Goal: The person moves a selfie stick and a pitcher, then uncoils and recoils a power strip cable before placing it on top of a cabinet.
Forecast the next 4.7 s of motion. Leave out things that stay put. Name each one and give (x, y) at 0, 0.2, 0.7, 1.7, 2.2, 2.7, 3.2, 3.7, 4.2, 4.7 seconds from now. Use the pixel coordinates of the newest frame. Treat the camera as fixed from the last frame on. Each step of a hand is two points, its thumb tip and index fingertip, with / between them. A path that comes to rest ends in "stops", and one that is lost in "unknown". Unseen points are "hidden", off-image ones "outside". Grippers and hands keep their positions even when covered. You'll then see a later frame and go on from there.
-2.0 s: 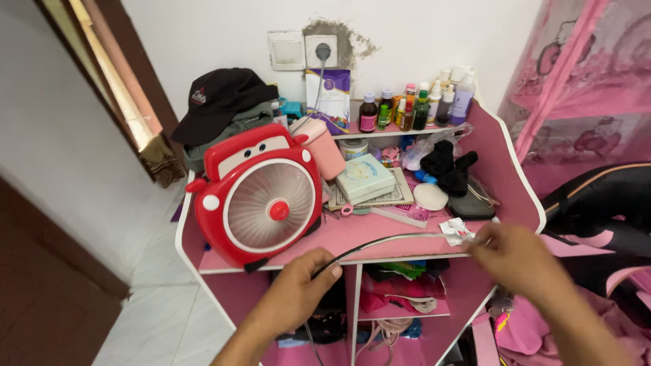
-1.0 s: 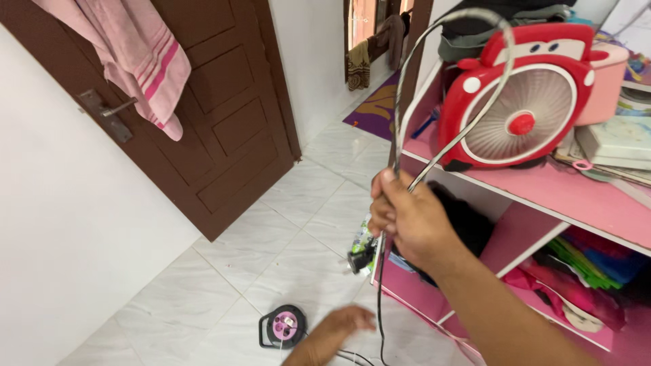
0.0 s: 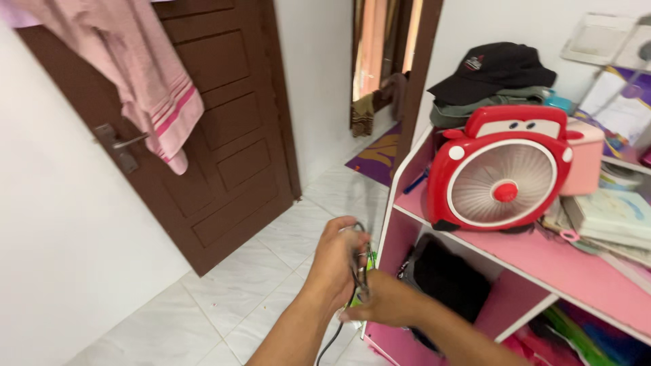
black and pink power strip reel with cable: (358, 269) (379, 262) (491, 255) (458, 230) (419, 202) outside outside (356, 350) (355, 352) outside
left hand: (355, 240)/(355, 218) (369, 238)/(361, 215) (431, 218)/(418, 202) (392, 228)/(402, 246) (322, 285)/(322, 296) (313, 264)/(308, 277) (358, 249)/(349, 267) (322, 286)/(340, 297) outside outside
right hand: (348, 313)/(353, 297) (364, 287)/(367, 303) (458, 260)/(450, 279) (425, 236)/(416, 255) (389, 204)/(383, 227) (353, 334)/(353, 325) (332, 317)/(335, 323) (367, 305)/(373, 315) (365, 342)/(366, 340) (353, 360)/(357, 352)

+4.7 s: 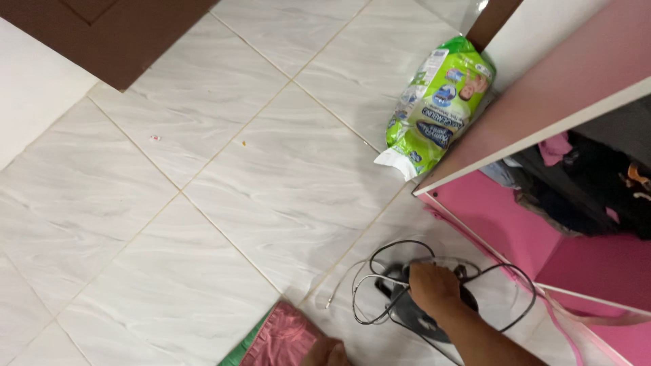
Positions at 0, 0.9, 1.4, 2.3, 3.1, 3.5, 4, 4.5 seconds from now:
black and pink power strip reel with cable: (427, 305) (481, 291) outside hidden hidden hidden outside hidden
white charger with cable: hidden (393, 193) (442, 279) (479, 301) (501, 308) (641, 328) outside outside
left hand: (345, 342)/(347, 343) (354, 296)/(398, 309) outside unknown
right hand: (413, 289)/(419, 276) outside/(542, 358) outside outside outside unknown

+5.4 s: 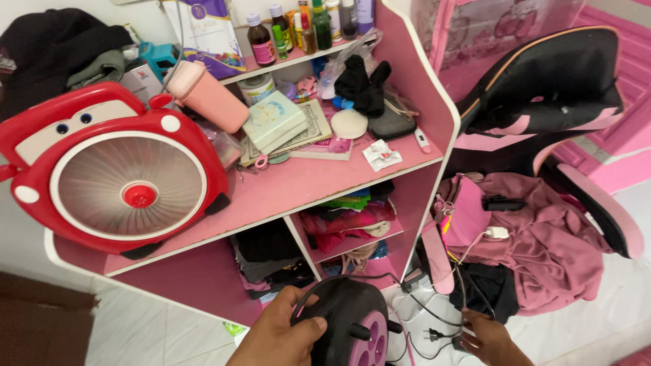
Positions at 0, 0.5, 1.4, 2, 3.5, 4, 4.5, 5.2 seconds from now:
black and pink power strip reel with cable: (348, 325) (318, 352) outside (413, 351) outside outside outside outside
left hand: (320, 324)/(318, 303) outside/(273, 337) (219, 316)/(225, 305) (355, 293)/(361, 301) outside outside outside outside
right hand: (464, 313)/(466, 316) (385, 319)/(399, 284) outside/(252, 352) (416, 298)/(413, 300) outside outside outside outside

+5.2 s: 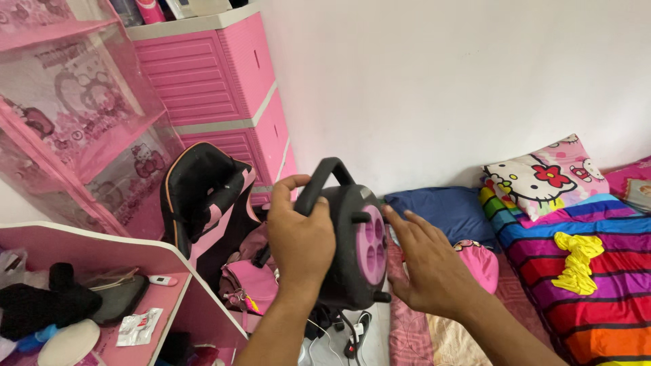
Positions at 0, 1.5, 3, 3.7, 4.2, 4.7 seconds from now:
black and pink power strip reel with cable: (353, 246) (329, 251) (316, 264) (314, 261) (312, 270) (321, 248)
left hand: (320, 197)/(309, 181) (298, 195)/(288, 181) (284, 210)/(272, 187) (285, 222)/(272, 191) (272, 217)/(258, 186) (295, 221)/(273, 188)
right hand: (390, 264)/(396, 228) (355, 305)/(340, 236) (328, 309)/(322, 218) (363, 235)/(336, 285) (337, 308)/(311, 245) (330, 232)/(356, 216)

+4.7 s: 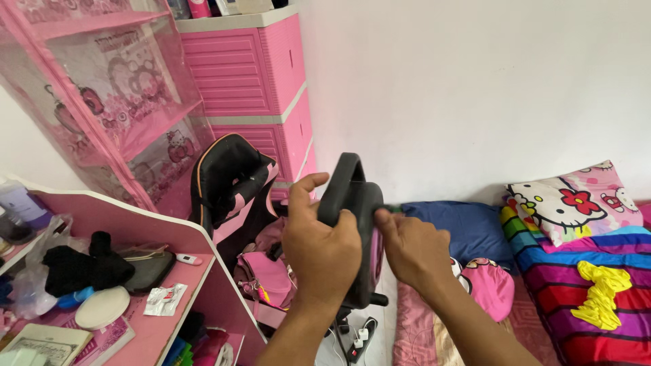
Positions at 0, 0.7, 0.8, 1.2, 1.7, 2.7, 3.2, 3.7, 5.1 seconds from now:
black and pink power strip reel with cable: (358, 242) (351, 239) (353, 241) (366, 229) (366, 207) (355, 229) (364, 217) (433, 161) outside
left hand: (339, 212)/(321, 180) (317, 195)/(304, 164) (319, 196)/(307, 165) (344, 204)/(328, 167) (344, 206)/(333, 167) (325, 196)/(315, 163) (343, 185)/(338, 158) (403, 132)/(397, 120) outside
right hand: (367, 229)/(389, 216) (378, 295)/(369, 220) (373, 294)/(362, 221) (384, 204)/(394, 194) (399, 217)/(368, 279) (360, 209)/(388, 206) (403, 189)/(402, 225) (469, 170)/(446, 180) outside/(366, 8)

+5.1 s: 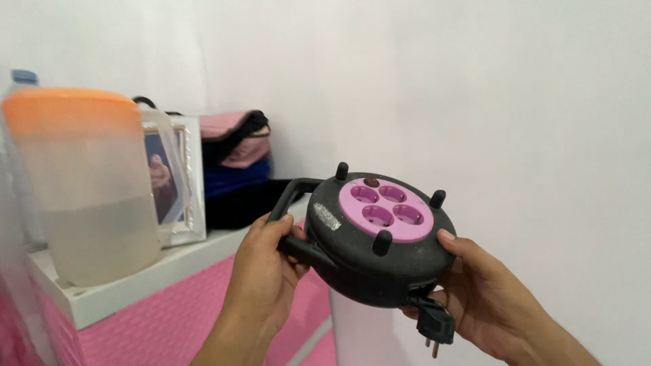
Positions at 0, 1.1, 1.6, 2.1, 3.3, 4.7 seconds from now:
black and pink power strip reel with cable: (378, 236) (214, 81) (208, 95) (198, 102) hidden hidden
left hand: (284, 216)/(292, 215) (193, 68)/(176, 72) (204, 87)/(185, 92) (133, 75)/(110, 66) unknown
right hand: (447, 231)/(423, 255) (219, 74)/(221, 90) (216, 107)/(236, 99) (204, 96)/(207, 78) unknown

